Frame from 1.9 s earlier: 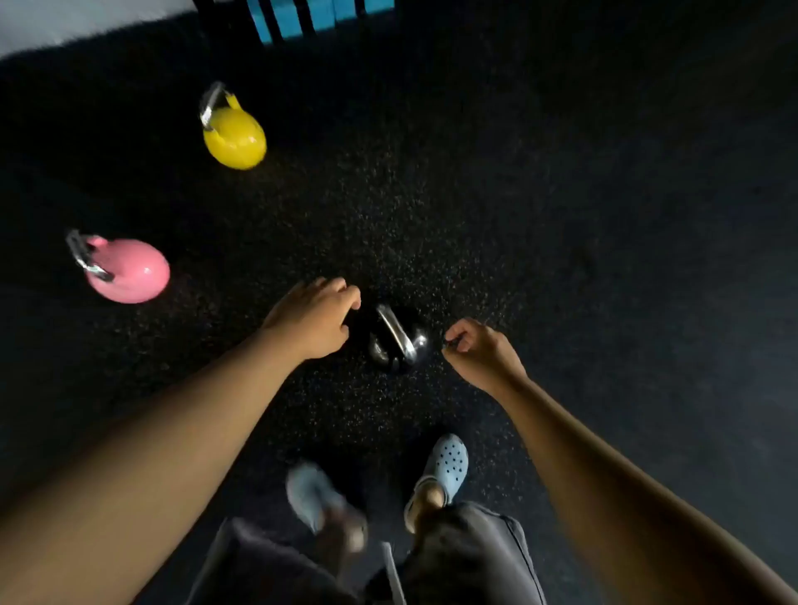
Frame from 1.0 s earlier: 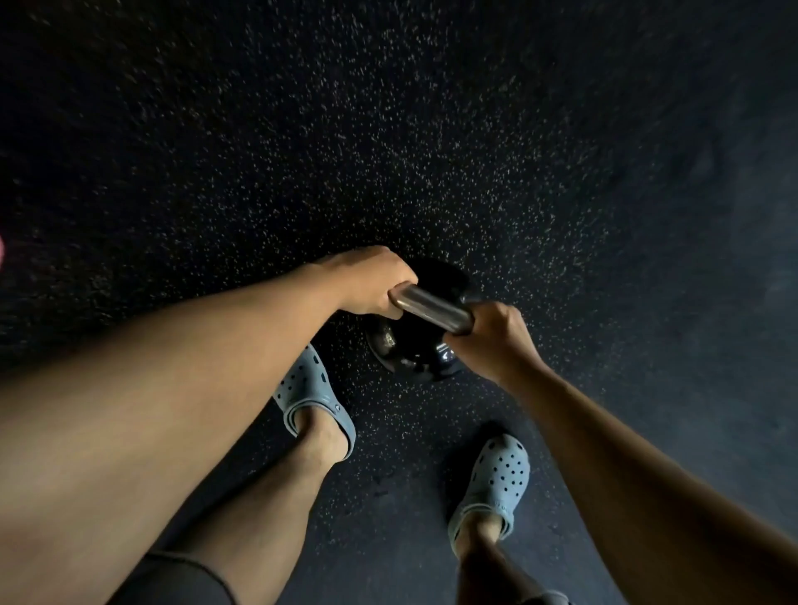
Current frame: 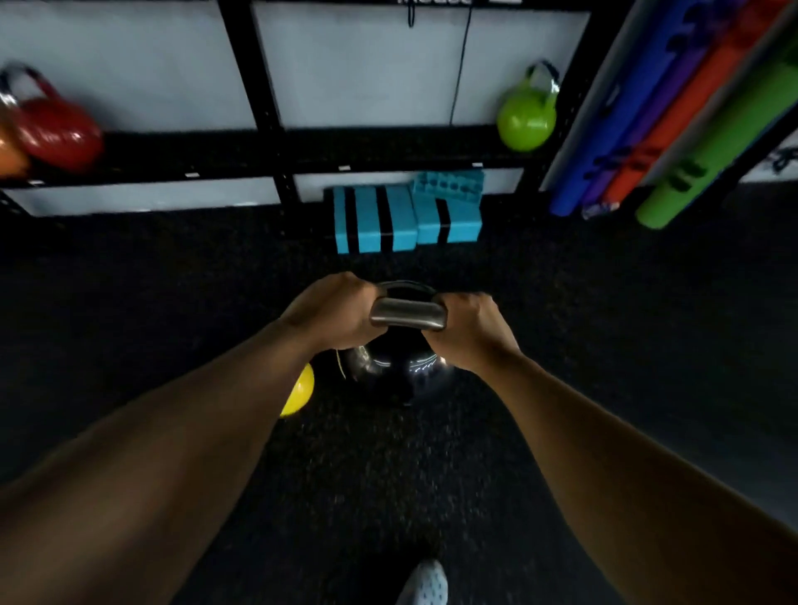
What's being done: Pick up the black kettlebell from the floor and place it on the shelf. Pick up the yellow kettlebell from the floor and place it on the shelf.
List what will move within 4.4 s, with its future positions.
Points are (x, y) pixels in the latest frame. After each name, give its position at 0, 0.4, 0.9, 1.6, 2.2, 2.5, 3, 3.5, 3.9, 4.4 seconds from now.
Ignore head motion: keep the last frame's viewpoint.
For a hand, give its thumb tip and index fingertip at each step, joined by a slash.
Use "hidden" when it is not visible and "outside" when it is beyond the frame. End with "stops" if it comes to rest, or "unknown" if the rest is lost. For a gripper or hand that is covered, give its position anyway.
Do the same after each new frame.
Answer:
black kettlebell: (401, 349) (367, 219) (354, 141) (344, 126) stops
yellow kettlebell: (297, 388) (297, 388) (297, 388) (297, 388) (297, 388) (297, 388) (297, 388) (280, 378) (282, 379) (248, 300)
left hand: (379, 312)/(375, 307) (348, 164)/(347, 163) (341, 103)/(339, 100) (331, 89)/(328, 83) (329, 91)/(326, 74) (298, 109)/(292, 91) (225, 251)/(226, 241) (257, 373)/(250, 365) (265, 369)/(262, 369) (216, 273)/(213, 276)
right hand: (428, 314)/(426, 313) (377, 170)/(375, 166) (361, 108)/(357, 103) (353, 87)/(350, 85) (348, 88)/(346, 74) (312, 77)/(305, 62) (253, 204)/(244, 200) (283, 342)/(273, 341) (279, 354)/(279, 347) (233, 266)/(236, 260)

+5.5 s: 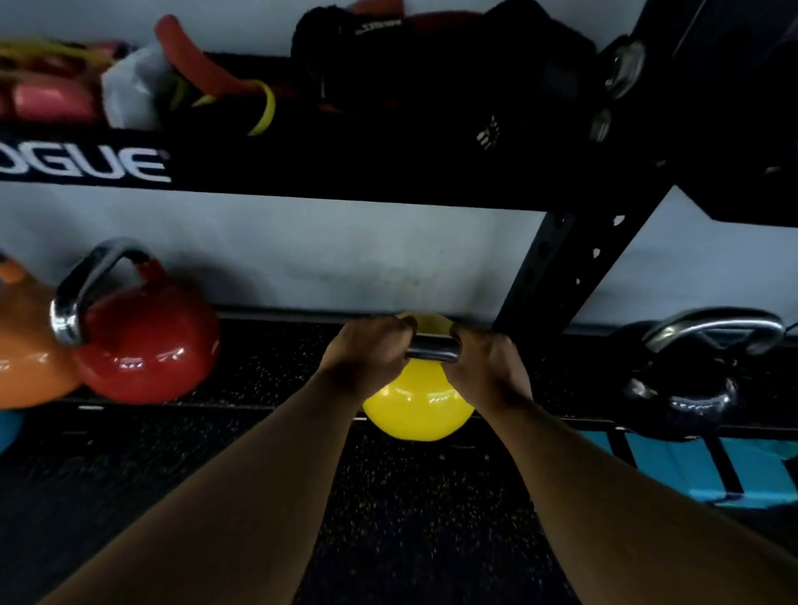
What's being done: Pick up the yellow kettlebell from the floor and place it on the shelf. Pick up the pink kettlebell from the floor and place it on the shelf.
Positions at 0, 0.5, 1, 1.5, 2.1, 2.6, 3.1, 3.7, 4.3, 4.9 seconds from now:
yellow kettlebell: (420, 384) (425, 367) (427, 364) (423, 358) stops
pink kettlebell: outside outside outside outside outside outside outside outside outside (249, 396)
left hand: (407, 347)/(406, 333) (408, 307)/(411, 302) (404, 302)/(411, 299) (303, 372)/(292, 315) unknown
right hand: (447, 351)/(446, 338) (455, 311)/(452, 293) (460, 311)/(452, 300) (344, 329)/(332, 295) outside unknown

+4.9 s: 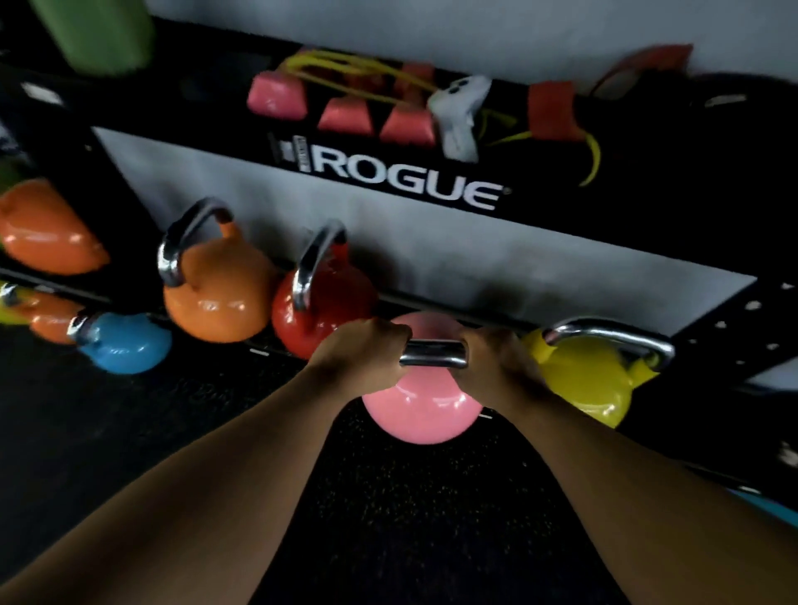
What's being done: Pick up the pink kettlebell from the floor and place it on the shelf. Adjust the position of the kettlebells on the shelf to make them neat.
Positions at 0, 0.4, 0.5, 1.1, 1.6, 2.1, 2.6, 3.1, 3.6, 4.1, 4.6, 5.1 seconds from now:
black kettlebell: (776, 437) (776, 437) (776, 437) (776, 437) (776, 437) (776, 437) outside (784, 437) (784, 428) (771, 425) (778, 423) (784, 425)
pink kettlebell: (424, 380) (444, 352) (445, 348) (447, 344) (435, 346) stops
left hand: (402, 352)/(401, 343) (435, 313)/(435, 302) (434, 303)/(434, 292) (444, 297)/(442, 276) (505, 348)/(527, 301) outside outside outside outside outside outside outside
right hand: (454, 359)/(457, 350) (477, 321)/(475, 309) (481, 314)/(478, 303) (483, 303)/(494, 288) (579, 357)/(579, 326) outside outside outside outside outside outside outside

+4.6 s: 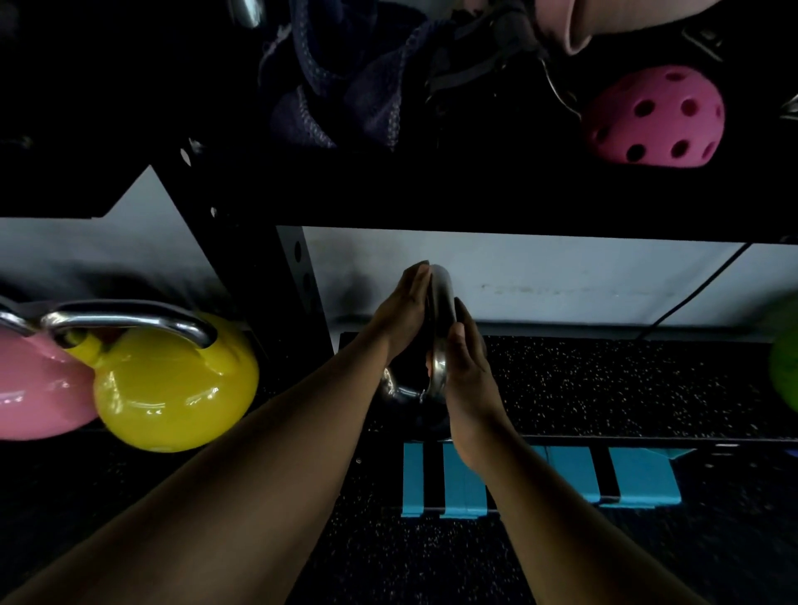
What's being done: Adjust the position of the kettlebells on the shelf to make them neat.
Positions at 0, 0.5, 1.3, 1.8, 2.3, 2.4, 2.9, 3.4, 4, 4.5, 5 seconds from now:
yellow kettlebell: (175, 378) (175, 378) (175, 378) (175, 378) (170, 383) (178, 384) (182, 382) (186, 377) (188, 364) stops
left hand: (427, 264)/(426, 255) (428, 265)/(424, 258) (392, 345)/(394, 336) (102, 384)/(142, 360) (59, 323)/(80, 297) (67, 320)/(89, 294) (87, 304)/(77, 269) (112, 284)/(129, 271) (129, 267)/(154, 257) (129, 258)/(165, 257) (128, 260)/(161, 248)
right hand: (459, 321)/(458, 296) (461, 323)/(460, 297) (419, 339)/(423, 310) (204, 368)/(211, 351) (95, 320)/(140, 297) (102, 319)/(150, 299) (88, 314)/(150, 322) (125, 311)/(128, 312) (107, 318)/(135, 291) (103, 310)/(137, 286) (99, 313)/(139, 286)

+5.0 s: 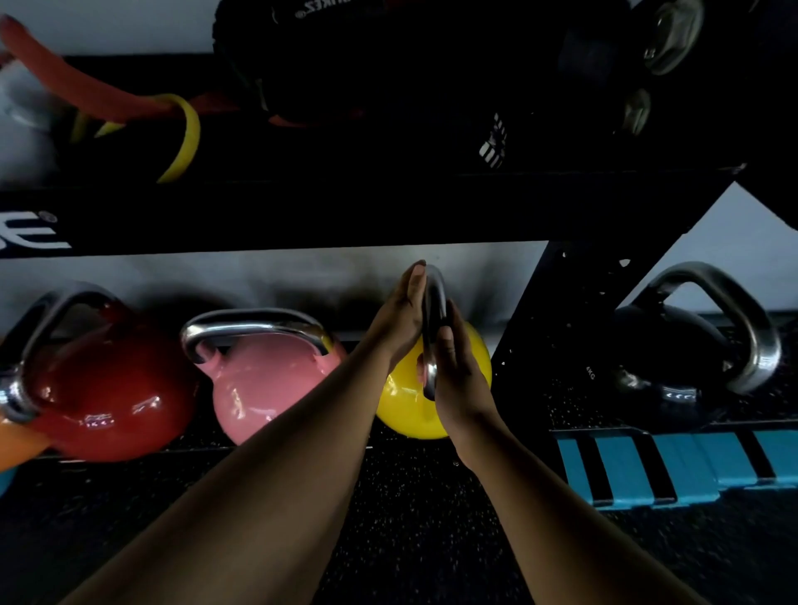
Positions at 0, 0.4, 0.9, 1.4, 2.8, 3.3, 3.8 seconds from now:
pink kettlebell: (268, 379) (268, 379) (268, 379) (284, 391) hidden hidden (265, 374)
left hand: (419, 274)/(422, 261) (418, 271)/(421, 260) (382, 301)/(377, 294) (217, 311)/(197, 313) unknown
right hand: (442, 326)/(448, 298) (442, 323)/(448, 298) (434, 320)/(441, 287) (251, 333)/(290, 312) unknown

